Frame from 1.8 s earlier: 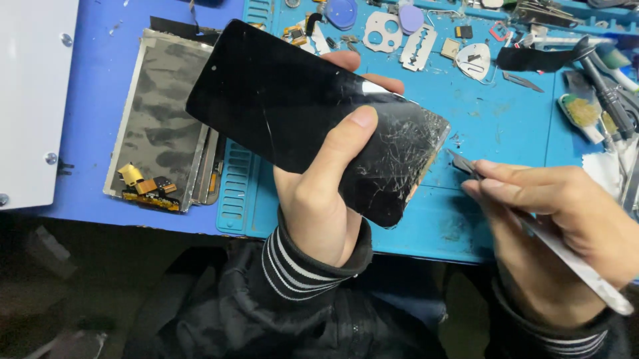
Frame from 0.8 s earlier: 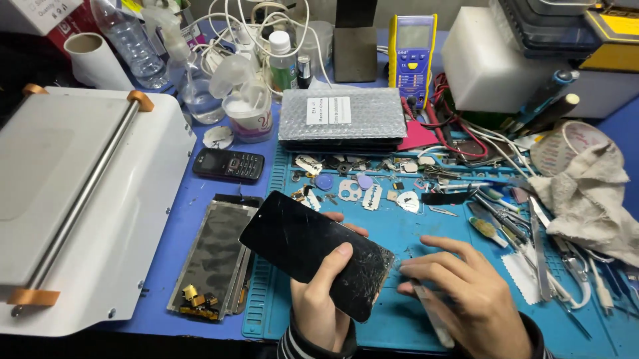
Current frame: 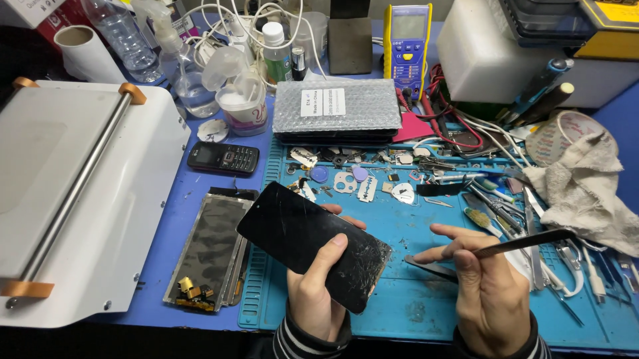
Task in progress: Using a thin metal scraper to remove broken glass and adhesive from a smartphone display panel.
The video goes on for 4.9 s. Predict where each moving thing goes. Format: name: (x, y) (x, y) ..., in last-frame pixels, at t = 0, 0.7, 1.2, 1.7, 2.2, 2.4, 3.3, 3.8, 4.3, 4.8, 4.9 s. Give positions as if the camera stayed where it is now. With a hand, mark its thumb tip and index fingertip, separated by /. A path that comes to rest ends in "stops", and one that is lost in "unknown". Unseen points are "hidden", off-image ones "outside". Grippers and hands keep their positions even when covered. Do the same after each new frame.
thin metal scalpel scraper: (499, 247) (457, 230) (456, 233) (462, 236) (465, 259) (513, 280) (499, 272) (501, 267) (479, 279) (478, 286) (477, 287)
left hand: (341, 242)/(336, 210) (342, 238)/(337, 205) (341, 239)/(336, 206) (341, 241)/(336, 208) (341, 242)/(336, 209) (340, 242)/(336, 209) (349, 247)/(351, 216) (353, 251)/(357, 221) (355, 251)/(359, 224) (353, 250)/(362, 233) (356, 251)/(357, 225)
right hand: (455, 250)/(442, 230) (431, 248)/(425, 250) (433, 249)/(429, 245) (438, 253)/(434, 243) (458, 256)/(449, 242) (470, 266)/(484, 282) (540, 313)/(497, 242) (524, 269)/(505, 254) (490, 269)/(472, 276) (490, 277)/(470, 282) (488, 277)/(468, 283)

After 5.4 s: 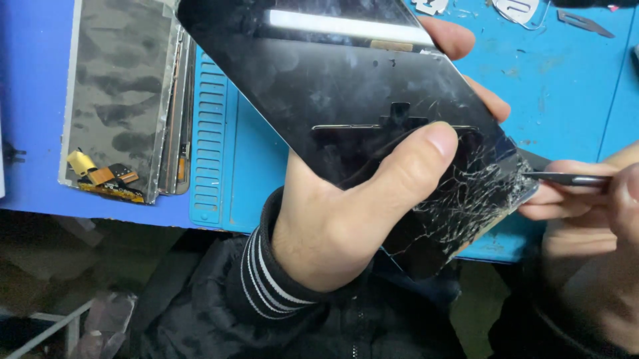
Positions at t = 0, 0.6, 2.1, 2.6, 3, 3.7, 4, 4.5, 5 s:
cracked black smartphone display panel: (359, 108) (366, 111) (382, 112) (380, 111) (375, 111) (364, 101) (359, 95) (367, 104) (376, 111)
thin metal scalpel scraper: (597, 181) (613, 176) (605, 178) (608, 184) (604, 185) (589, 180) (588, 180) (580, 182) (583, 183)
left hand: (448, 142)/(452, 49) (450, 155)/(459, 51) (461, 154)/(475, 69) (455, 153)/(468, 71) (452, 148)/(458, 61) (453, 150)/(463, 54) (467, 156)/(495, 73) (463, 157)/(480, 64) (458, 150)/(452, 47)
right hand: (633, 178)/(581, 172) (637, 177)/(585, 180) outside/(574, 173) outside/(570, 175) outside/(569, 173) outside/(580, 172) (638, 169)/(583, 168) (625, 168)/(572, 170) (630, 178)/(575, 165)

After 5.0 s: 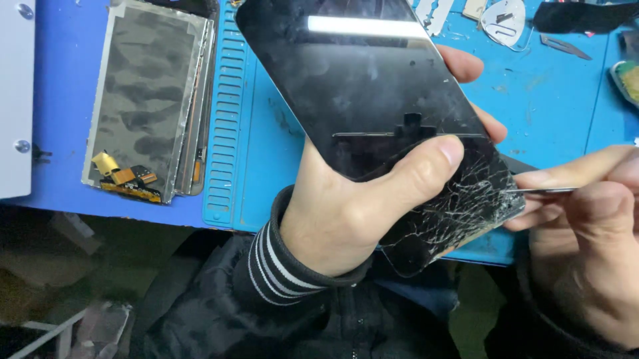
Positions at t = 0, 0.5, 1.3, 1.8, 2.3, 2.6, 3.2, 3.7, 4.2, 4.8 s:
cracked black smartphone display panel: (377, 118) (350, 104) (380, 117) (380, 116) (380, 116) (380, 117) (378, 116) (373, 112) (380, 119) (375, 114)
thin metal scalpel scraper: (571, 190) (548, 239) (586, 190) (576, 188) (574, 191) (578, 189) (576, 188) (564, 187) (573, 193) (573, 215)
left hand: (451, 153)/(446, 62) (443, 138)/(426, 49) (462, 161)/(463, 63) (461, 161)/(460, 66) (466, 162)/(468, 71) (459, 159)/(457, 65) (463, 160)/(450, 57) (455, 164)/(463, 68) (454, 152)/(459, 69) (454, 147)/(453, 65)
right hand: (613, 185)/(563, 174) (543, 212)/(544, 214) (631, 191)/(605, 186) (619, 183)/(593, 176) (618, 182)/(587, 179) (621, 180)/(583, 182) (618, 180)/(587, 183) (604, 183)/(615, 152) (606, 198)/(611, 164) (599, 216)/(554, 188)

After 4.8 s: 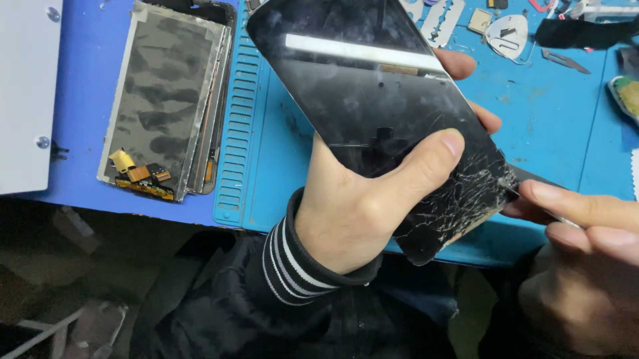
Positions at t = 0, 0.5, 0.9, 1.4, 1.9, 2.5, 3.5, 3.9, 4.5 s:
thin metal scalpel scraper: (569, 221) (576, 203) (567, 200) (561, 193) (559, 193) (562, 212) (561, 201) (557, 197) (552, 195)
left hand: (453, 148)/(452, 73) (451, 153)/(443, 68) (451, 161)/(453, 74) (455, 159)/(457, 80) (455, 161)/(464, 80) (448, 152)/(449, 75) (454, 163)/(464, 98) (455, 162)/(458, 89) (452, 159)/(460, 96)
right hand: (594, 222)/(550, 195) (616, 202)/(567, 193) (606, 200)/(571, 196) (599, 198)/(588, 178) (593, 192)/(593, 174) (585, 215)/(595, 210) (602, 202)/(594, 193) (596, 195)/(583, 190) (590, 195)/(583, 174)

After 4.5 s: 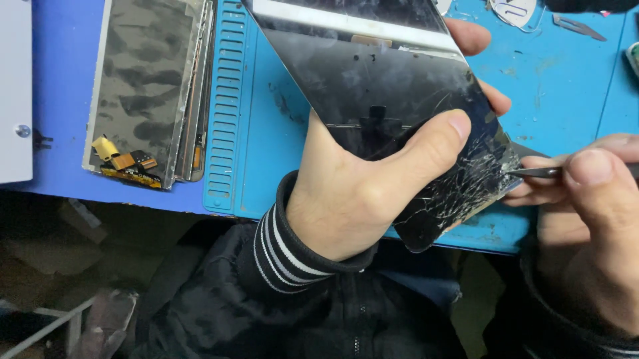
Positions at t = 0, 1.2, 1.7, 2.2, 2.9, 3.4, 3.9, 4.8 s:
thin metal scalpel scraper: (559, 173) (559, 177) (554, 183) (553, 179) (491, 198) (607, 188) (627, 174) (626, 166)
left hand: (455, 130)/(466, 59) (458, 128)/(452, 35) (464, 135)/(464, 43) (464, 136)/(466, 45) (458, 125)/(447, 27) (465, 135)/(465, 34) (472, 142)/(485, 46) (475, 139)/(475, 38)
right hand: (601, 172)/(593, 150) (593, 191)/(594, 185) (595, 193)/(609, 176) (589, 188)/(611, 175) (508, 257)/(536, 221) (633, 195)/(621, 160) (617, 167)/(602, 162) (606, 166)/(626, 136)

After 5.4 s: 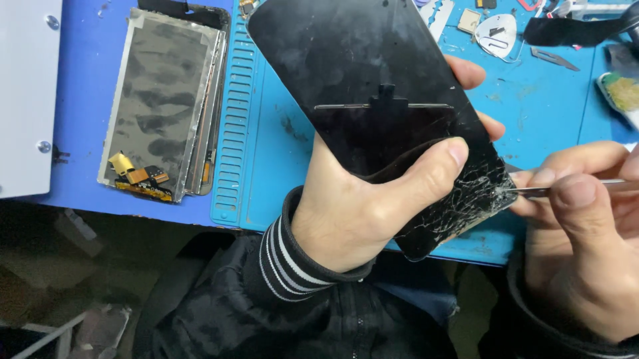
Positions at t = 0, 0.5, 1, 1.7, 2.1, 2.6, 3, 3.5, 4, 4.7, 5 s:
cracked black smartphone display panel: (379, 116) (377, 114) (374, 110) (318, 102) (332, 90) (337, 105) (342, 103) (346, 98) (345, 103) (350, 105) (364, 87)
thin metal scalpel scraper: (604, 185) (602, 181) (603, 182) (605, 209) (544, 217) (550, 226) (556, 205) outside outside outside outside
left hand: (454, 157)/(440, 63) (456, 157)/(438, 61) (458, 152)/(460, 69) (378, 97)/(354, 17) (400, 84)/(378, 10) (404, 99)/(381, 28) (414, 99)/(383, 24) (421, 96)/(394, 16) (420, 100)/(390, 25) (428, 106)/(399, 28) (439, 102)/(428, 19)
right hand: (582, 182)/(596, 152) (580, 184)/(621, 153) (578, 183)/(617, 156) (506, 151)/(550, 169) (504, 171)/(528, 164) (490, 182)/(523, 178) (497, 173)/(520, 160) (522, 153)/(567, 136) (577, 142)/outside (564, 157)/(622, 147) (608, 136)/outside

